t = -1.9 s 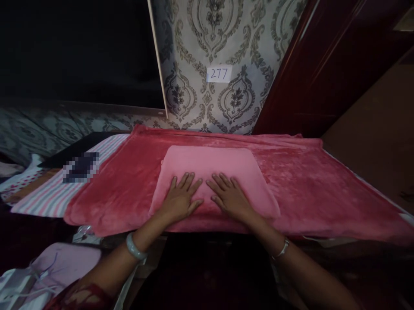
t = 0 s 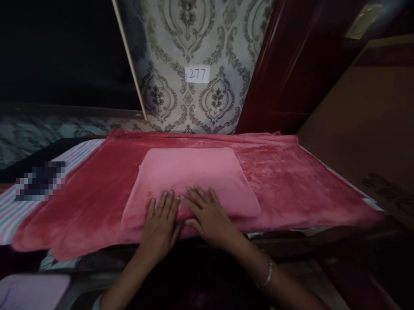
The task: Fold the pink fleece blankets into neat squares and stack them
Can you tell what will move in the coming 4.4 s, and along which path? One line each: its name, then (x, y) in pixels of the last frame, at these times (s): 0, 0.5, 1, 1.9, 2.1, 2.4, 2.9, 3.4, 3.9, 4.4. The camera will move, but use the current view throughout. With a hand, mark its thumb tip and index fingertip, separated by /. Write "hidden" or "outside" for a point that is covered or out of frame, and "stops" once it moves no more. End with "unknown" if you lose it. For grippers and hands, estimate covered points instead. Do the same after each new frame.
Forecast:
left hand: (178, 220)/(180, 198) (178, 218)/(180, 197) (199, 198)/(203, 182) (166, 168)/(162, 159) (177, 160)/(176, 152) (178, 163)/(176, 155) (182, 159)/(179, 153) (195, 161)/(195, 153) (159, 155)/(156, 152) (169, 167)/(164, 158)
right hand: (189, 219)/(183, 198) (241, 191)/(241, 179) (215, 179)/(211, 168) (206, 179)/(202, 167) (188, 173)/(182, 163) (216, 162)/(218, 155) (219, 158)/(222, 151) (202, 159)/(200, 152) (224, 156)/(225, 153) (221, 163)/(224, 153)

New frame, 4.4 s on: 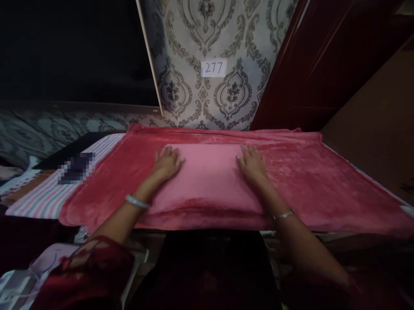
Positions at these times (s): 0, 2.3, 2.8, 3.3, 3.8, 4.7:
folded pink fleece blanket: (207, 178) (216, 187) (209, 181) (209, 172) (206, 175) (204, 171)
left hand: (184, 160)/(179, 152) (159, 183)/(155, 170) (172, 154)/(166, 146) (176, 142)/(166, 131) (188, 152)/(181, 145) (163, 166)/(158, 159)

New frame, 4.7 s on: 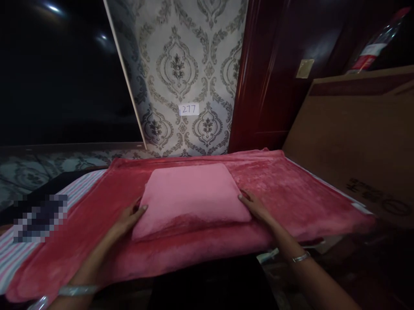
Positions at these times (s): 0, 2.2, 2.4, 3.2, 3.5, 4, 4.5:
folded pink fleece blanket: (192, 200) hidden (220, 204) (221, 206) (221, 206) (220, 203) (220, 202)

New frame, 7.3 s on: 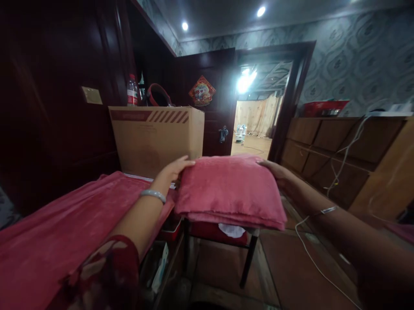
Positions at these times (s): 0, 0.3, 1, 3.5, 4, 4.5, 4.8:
large pink fleece blanket: (68, 237) (68, 237) (68, 237) hidden outside outside outside
left hand: (196, 159)/(191, 153) (196, 166)/(192, 158) (200, 170)/(196, 156) unknown

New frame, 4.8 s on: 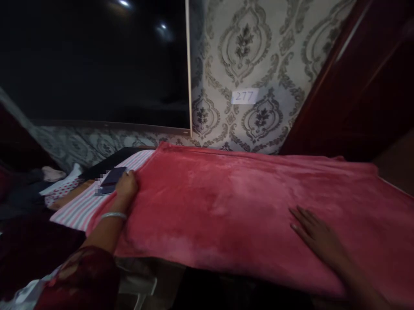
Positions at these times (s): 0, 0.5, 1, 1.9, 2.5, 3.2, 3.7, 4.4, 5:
large pink fleece blanket: (246, 208) (242, 207) (242, 209) (236, 208) (235, 209) (229, 208) (232, 209) (233, 202) (234, 203)
left hand: (135, 177)/(133, 175) (168, 181)/(168, 176) (194, 171)/(194, 172) (187, 172)/(188, 174) (185, 164)/(186, 166) (186, 166)/(188, 170) (181, 174)/(181, 175) (171, 172)/(174, 173) (149, 172)/(147, 172)
right hand: (293, 225)/(289, 210) (293, 222)/(289, 208) (259, 186)/(257, 185) (245, 180)/(244, 184) (249, 174)/(248, 179) (240, 183)/(240, 185) (244, 182)/(243, 184) stops

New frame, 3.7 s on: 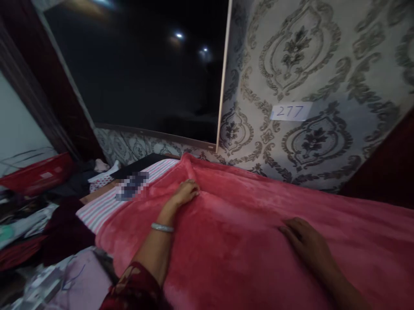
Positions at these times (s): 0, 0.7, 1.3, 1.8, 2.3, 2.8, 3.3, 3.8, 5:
large pink fleece blanket: (259, 258) (261, 248) (263, 251) (262, 252) (262, 261) (261, 270) (263, 269) (268, 264) (275, 261)
left hand: (198, 192)/(199, 193) (188, 187)/(191, 189) (168, 182)/(166, 182) (158, 171)/(157, 170) (176, 186)/(181, 186) (182, 182)/(187, 181) (250, 206)/(250, 207) (248, 197)/(244, 200) (250, 199)/(244, 200)
right hand: (281, 226)/(279, 227) (281, 229)/(283, 230) (279, 228)/(279, 229) (279, 227)/(280, 230) (279, 225)/(278, 230) (282, 220)/(281, 227) (279, 217)/(279, 222) (307, 219)/(302, 218) (403, 251)/(393, 251)

